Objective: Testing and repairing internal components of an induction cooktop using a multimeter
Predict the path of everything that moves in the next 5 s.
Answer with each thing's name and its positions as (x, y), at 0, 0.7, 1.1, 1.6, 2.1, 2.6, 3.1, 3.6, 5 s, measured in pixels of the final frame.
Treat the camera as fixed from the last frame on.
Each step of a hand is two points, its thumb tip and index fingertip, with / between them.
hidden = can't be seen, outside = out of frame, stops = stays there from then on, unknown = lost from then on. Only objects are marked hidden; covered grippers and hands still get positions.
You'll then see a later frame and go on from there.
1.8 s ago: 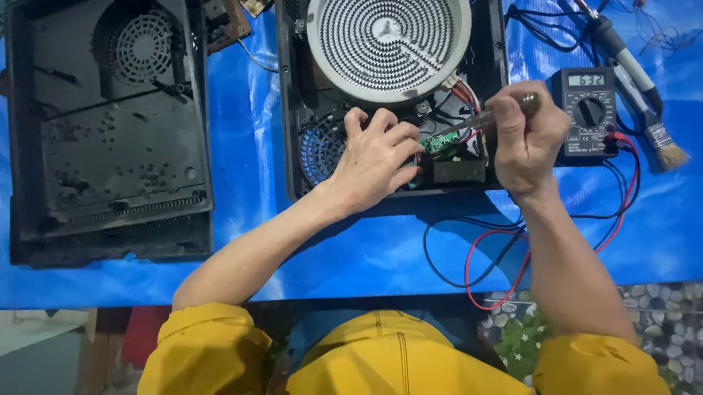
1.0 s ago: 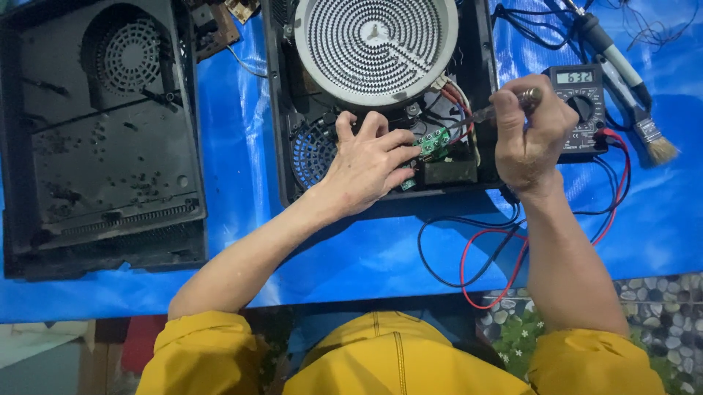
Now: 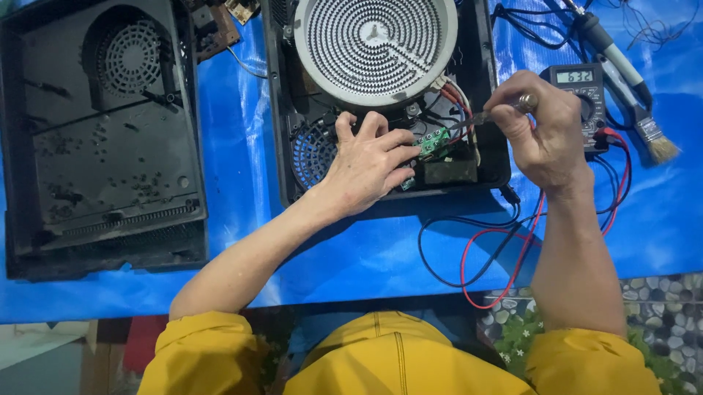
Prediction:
metal screwdriver: (483, 117) (480, 109) (468, 105) (461, 106) (441, 118) (460, 105) (456, 114) (458, 114) (465, 110)
left hand: (412, 170)/(418, 148) (413, 171)/(414, 151) (413, 172)/(408, 153) (406, 173)/(408, 150) (407, 173)/(417, 148) (403, 170)/(397, 158) (406, 172)/(409, 148) stops
right hand: (497, 106)/(491, 106) (493, 88)/(499, 63) (473, 87)/(475, 74) (464, 81)/(470, 76) (450, 66)/(476, 100) (460, 68)/(469, 68) (464, 97)/(469, 65) (450, 87)/(462, 74) (473, 80)/(471, 64)

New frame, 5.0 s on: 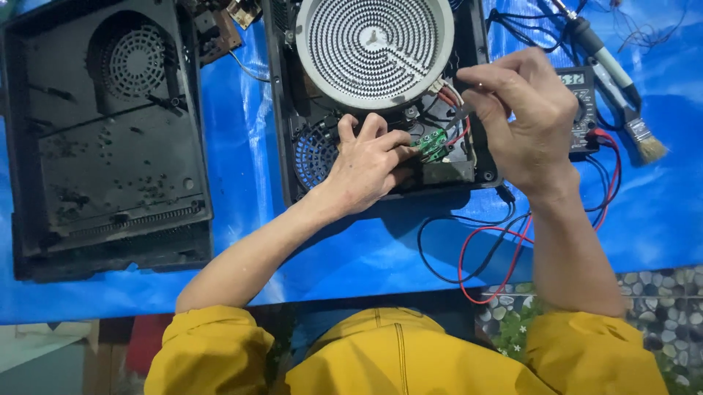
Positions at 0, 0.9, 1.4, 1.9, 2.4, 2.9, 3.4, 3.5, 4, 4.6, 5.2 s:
right hand: (469, 85)/(466, 69) (457, 97)/(450, 78) (475, 92)/(451, 84) (451, 101)/(452, 92) (454, 102)/(457, 69) (453, 88)/(457, 78) (445, 104)/(447, 77) (444, 99)/(444, 80) (448, 91)/(447, 77) (450, 96)/(461, 90) (457, 96)/(457, 92)

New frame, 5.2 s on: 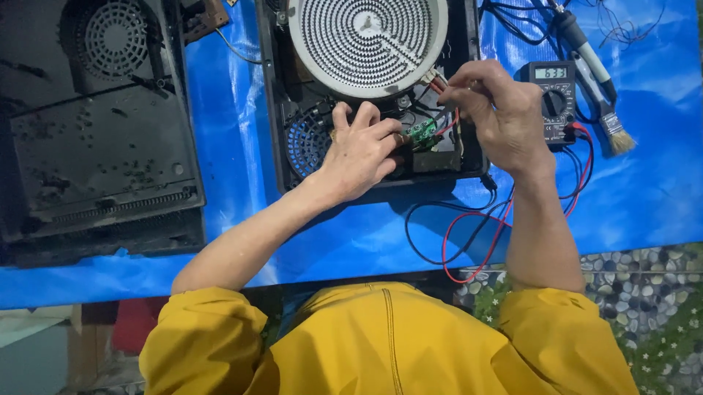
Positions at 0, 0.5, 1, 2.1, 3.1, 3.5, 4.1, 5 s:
metal screwdriver: (449, 106) (463, 100) (460, 104) (459, 105) (459, 105) (463, 106) stops
right hand: (452, 88)/(453, 84) (481, 70)/(484, 69) (471, 76)/(471, 76) (471, 78)/(468, 77) (470, 80)/(467, 79) (483, 71)/(463, 82) (482, 78)/(460, 85) (462, 79)/(478, 84)

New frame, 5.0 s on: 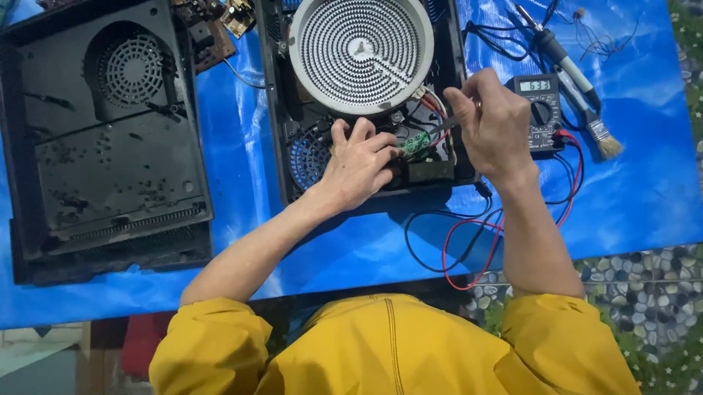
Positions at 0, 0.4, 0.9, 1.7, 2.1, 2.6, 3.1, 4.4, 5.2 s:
metal screwdriver: (450, 122) (443, 124) (440, 121) (444, 120) (442, 119) (450, 119) (453, 126) (441, 131) (430, 106)
small green circuit board: (414, 145) (416, 145) (415, 145) (415, 145) (416, 145) (426, 142) (430, 145) (426, 140) (426, 141)
left hand: (389, 168)/(394, 154) (396, 170)/(398, 150) (397, 169)/(396, 152) (388, 168)/(397, 151) (397, 171)/(394, 154) (413, 154)/(411, 149) (418, 145)/(420, 142) (422, 152)/(417, 143) (422, 155)/(419, 150)
right hand: (448, 93)/(464, 97) (449, 111)/(454, 99) (448, 112)/(439, 93) (451, 98)/(449, 87) (447, 98)/(445, 80) (464, 106)/(449, 89) (433, 116)/(445, 105) (448, 129)/(427, 92) (434, 108)/(432, 79)

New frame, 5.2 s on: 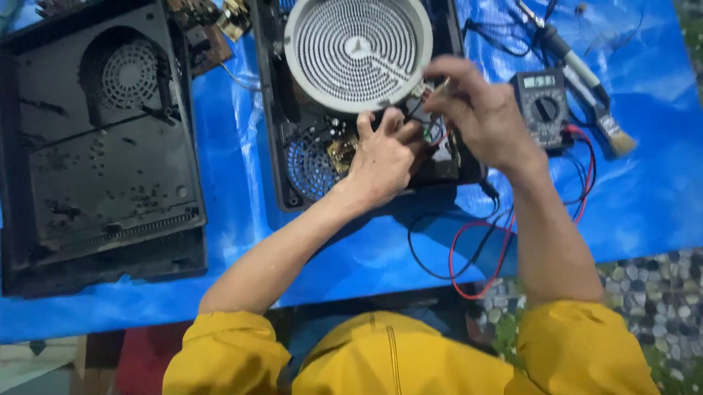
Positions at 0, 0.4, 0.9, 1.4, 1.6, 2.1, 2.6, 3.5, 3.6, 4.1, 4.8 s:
metal screwdriver: (428, 99) (432, 106) (438, 110) (438, 120) (439, 120) (446, 115) (441, 121) (457, 107) (454, 110) (464, 109) (467, 103)
left hand: (423, 154)/(419, 149) (425, 155)/(417, 153) (417, 151)/(418, 149) (411, 155)/(416, 151) (412, 154)/(417, 151) (399, 150)/(402, 147) (396, 150)/(392, 151) (400, 157)/(396, 149) (400, 159)/(397, 149) (403, 156)/(395, 152) (396, 151)/(390, 146)
right hand: (432, 101)/(430, 70) (434, 106)/(431, 95) (437, 101)/(439, 97) (435, 103)/(442, 98) (436, 96)/(442, 92) (444, 97)/(452, 88) (440, 100)/(445, 94) (471, 71)/(469, 69) (469, 75)/(466, 72) (480, 70)/(478, 68) (484, 67)/(482, 65)

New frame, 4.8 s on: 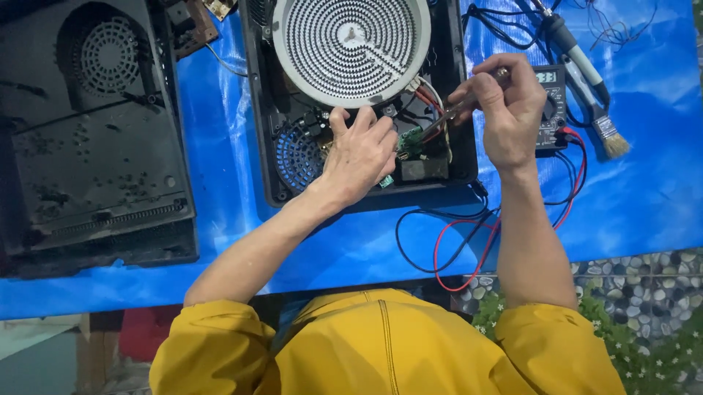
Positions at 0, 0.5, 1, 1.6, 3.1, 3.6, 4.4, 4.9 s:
metal screwdriver: (458, 109) (482, 111) (496, 130) hidden hidden hidden hidden hidden
left hand: (387, 147)/(381, 144) (384, 142)/(383, 146) (390, 150)/(391, 143) (400, 146)/(391, 144) (403, 138)/(397, 135) (405, 137)/(396, 140) (402, 143)/(395, 145) (401, 145)/(395, 147)
right hand: (478, 73)/(477, 70) (524, 63)/(518, 54) (503, 129)/(513, 137) (432, 136)/(434, 136) (407, 136)/(413, 134) (404, 139)/(411, 137) (400, 143)/(414, 139) (403, 146)/(414, 141)

